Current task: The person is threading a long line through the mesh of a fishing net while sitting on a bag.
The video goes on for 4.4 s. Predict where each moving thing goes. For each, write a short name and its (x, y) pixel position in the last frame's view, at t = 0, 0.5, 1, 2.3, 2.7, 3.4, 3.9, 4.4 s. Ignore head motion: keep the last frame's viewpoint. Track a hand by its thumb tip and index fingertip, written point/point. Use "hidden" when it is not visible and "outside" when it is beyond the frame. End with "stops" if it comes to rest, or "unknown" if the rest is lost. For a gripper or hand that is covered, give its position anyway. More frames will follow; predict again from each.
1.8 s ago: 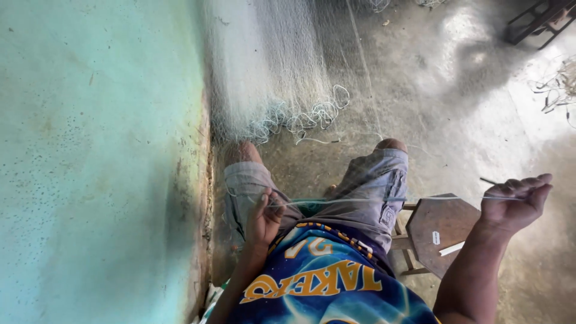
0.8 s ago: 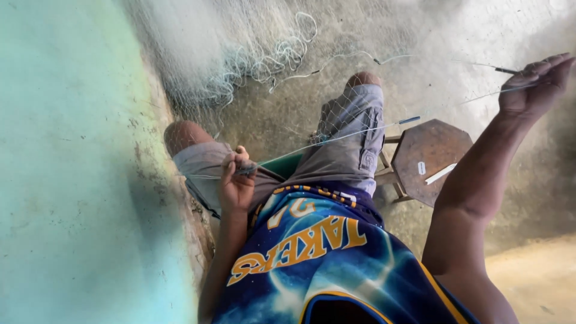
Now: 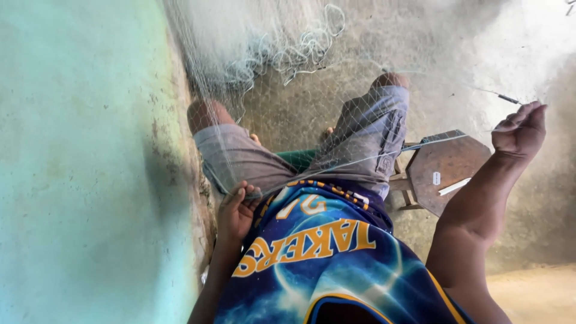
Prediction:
fishing net with weighted line: (279, 63) (287, 54) (310, 50) (279, 56) (270, 65) (269, 67) (261, 22) (249, 11)
green plastic chair: (297, 159) (297, 159) (297, 159) (297, 159) (297, 159) (297, 159) (288, 171) (287, 160)
left hand: (244, 191)/(245, 184) (265, 177)/(267, 173) (253, 169)/(257, 165) (188, 174)/(183, 170) (203, 194)/(197, 188) (198, 190)/(194, 182) (201, 185)/(198, 177) (207, 172)/(210, 167)
right hand: (546, 105)/(540, 100) outside outside outside (477, 100)/(475, 100) (331, 142)/(323, 148) (282, 163)/(279, 162) (272, 161)/(265, 158)

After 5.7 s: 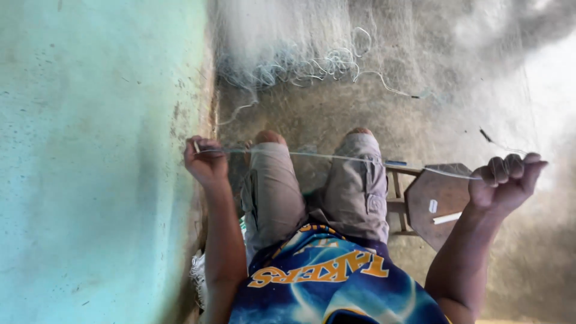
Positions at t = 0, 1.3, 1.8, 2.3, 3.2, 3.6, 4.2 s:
fishing net with weighted line: (311, 72) (315, 112) (324, 118) (293, 128) (256, 137) (288, 122) (298, 101)
left hand: (189, 145)/(189, 142) (146, 204)/(149, 203) (157, 203)/(155, 203) (144, 217)/(136, 216) (249, 225)/(255, 215) (229, 208)/(231, 197) (206, 166)/(210, 164)
right hand: (539, 162)/(532, 157) (438, 136)/(428, 132) (446, 146)/(437, 143) (451, 153)/(446, 152) (321, 160)/(296, 170) (367, 139)/(359, 137) (433, 150)/(429, 150)

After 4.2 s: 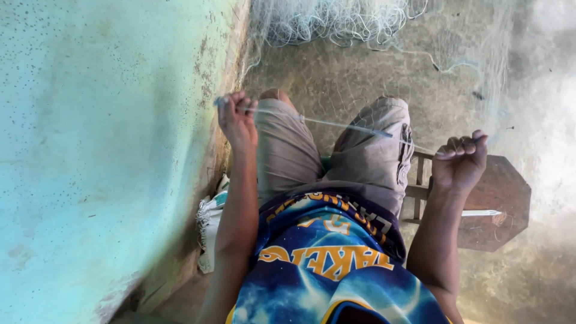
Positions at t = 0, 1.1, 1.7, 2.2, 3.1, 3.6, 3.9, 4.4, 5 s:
fishing net with weighted line: (347, 45) (330, 82) (322, 77) (318, 79) (346, 44) (342, 38) (370, 39) (371, 43) (362, 33)
left hand: (230, 99)/(235, 99) (242, 161)/(238, 158) (242, 142)/(245, 139) (249, 140)/(251, 139) (211, 142)/(215, 140) (263, 156)/(268, 153) (303, 149)/(306, 148) (315, 146)/(318, 145) (313, 148)/(315, 148)
right hand: (484, 137)/(480, 135) (474, 137)/(468, 137) (441, 145)/(440, 141) (468, 138)/(464, 137) (426, 141)/(422, 142) (494, 147)/(490, 144) outside/(573, 153) outside outside

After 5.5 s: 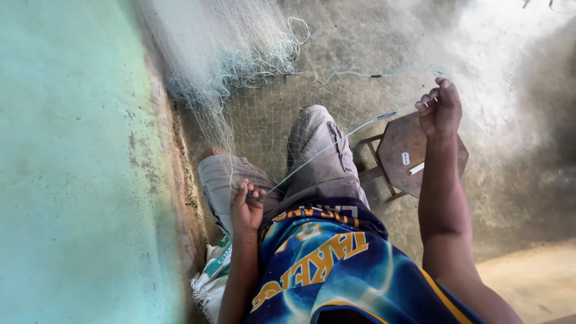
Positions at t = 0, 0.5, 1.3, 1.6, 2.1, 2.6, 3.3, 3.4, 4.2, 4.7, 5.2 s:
fishing net with weighted line: (261, 72) (248, 75) (207, 88) (229, 80) (256, 107) (266, 111) (269, 109) (266, 109) (254, 116) (250, 112) (243, 117)
left hand: (243, 184)/(248, 179) (256, 183)/(259, 179) (195, 131)/(197, 127) (153, 180)/(155, 181) (139, 231)/(141, 230) (128, 228)/(130, 227) (134, 219)/(136, 220) (133, 219)/(135, 220) (143, 215)/(143, 214) (184, 212)/(184, 209) (189, 211)/(185, 207)
right hand: (445, 83)/(440, 81) (421, 87)/(416, 88) (427, 103)/(410, 103) (427, 102)/(417, 103) (394, 122)/(388, 123) (402, 118)/(395, 121) (371, 141)/(374, 138) (376, 139)/(380, 137) (392, 122)/(393, 124) (422, 103)/(424, 106) (432, 97)/(432, 101)

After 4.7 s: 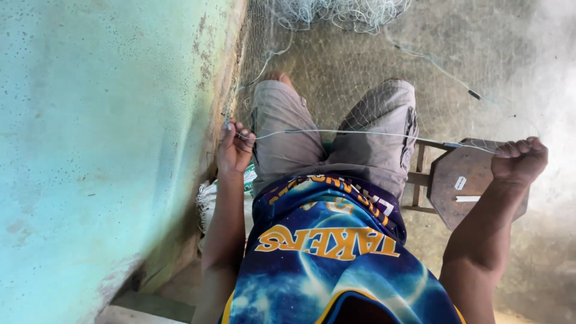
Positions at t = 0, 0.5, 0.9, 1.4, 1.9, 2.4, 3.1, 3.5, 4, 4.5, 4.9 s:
fishing net with weighted line: (347, 54) (336, 55) (344, 61) (325, 54) (324, 47) (324, 66) (325, 69) (326, 42) (338, 19) (350, 15) (352, 33)
left hand: (232, 125)/(233, 122) (237, 127)/(235, 121) (233, 128)/(230, 121) (270, 138)/(271, 132) (257, 143)/(262, 134) (219, 121)/(220, 114) (214, 123)/(215, 116) (261, 140)/(263, 131) (299, 78)/(314, 71) (195, 60)/(197, 64) (183, 127)/(188, 123)
right hand: (530, 139)/(530, 144) (546, 139)/(545, 143) (542, 137)/(543, 141) (459, 123)/(465, 121) (359, 89)/(345, 85) (393, 116)/(390, 107) (401, 119)/(397, 111) (391, 108)/(364, 109) (435, 140)/(414, 141) unknown

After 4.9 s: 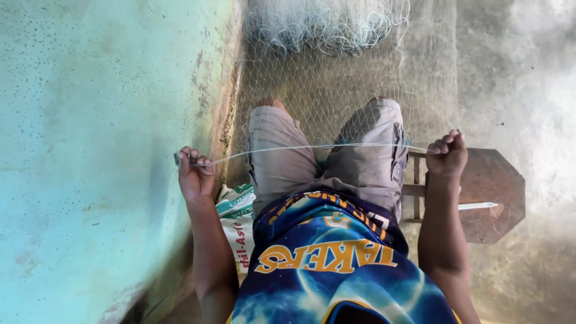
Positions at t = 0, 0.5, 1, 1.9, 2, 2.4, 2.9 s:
fishing net with weighted line: (333, 59) (333, 69) (336, 53) (339, 42) (338, 41) (341, 44) (340, 48)
left hand: (182, 154)/(187, 150) (184, 149)/(190, 144) (160, 154)/(167, 147) (267, 180)/(277, 176) (273, 179)/(283, 177) (270, 177)/(280, 174) (278, 174)/(289, 170)
right hand: (460, 132)/(455, 132) (451, 136)/(444, 132) (448, 142)/(440, 137) outside outside outside outside

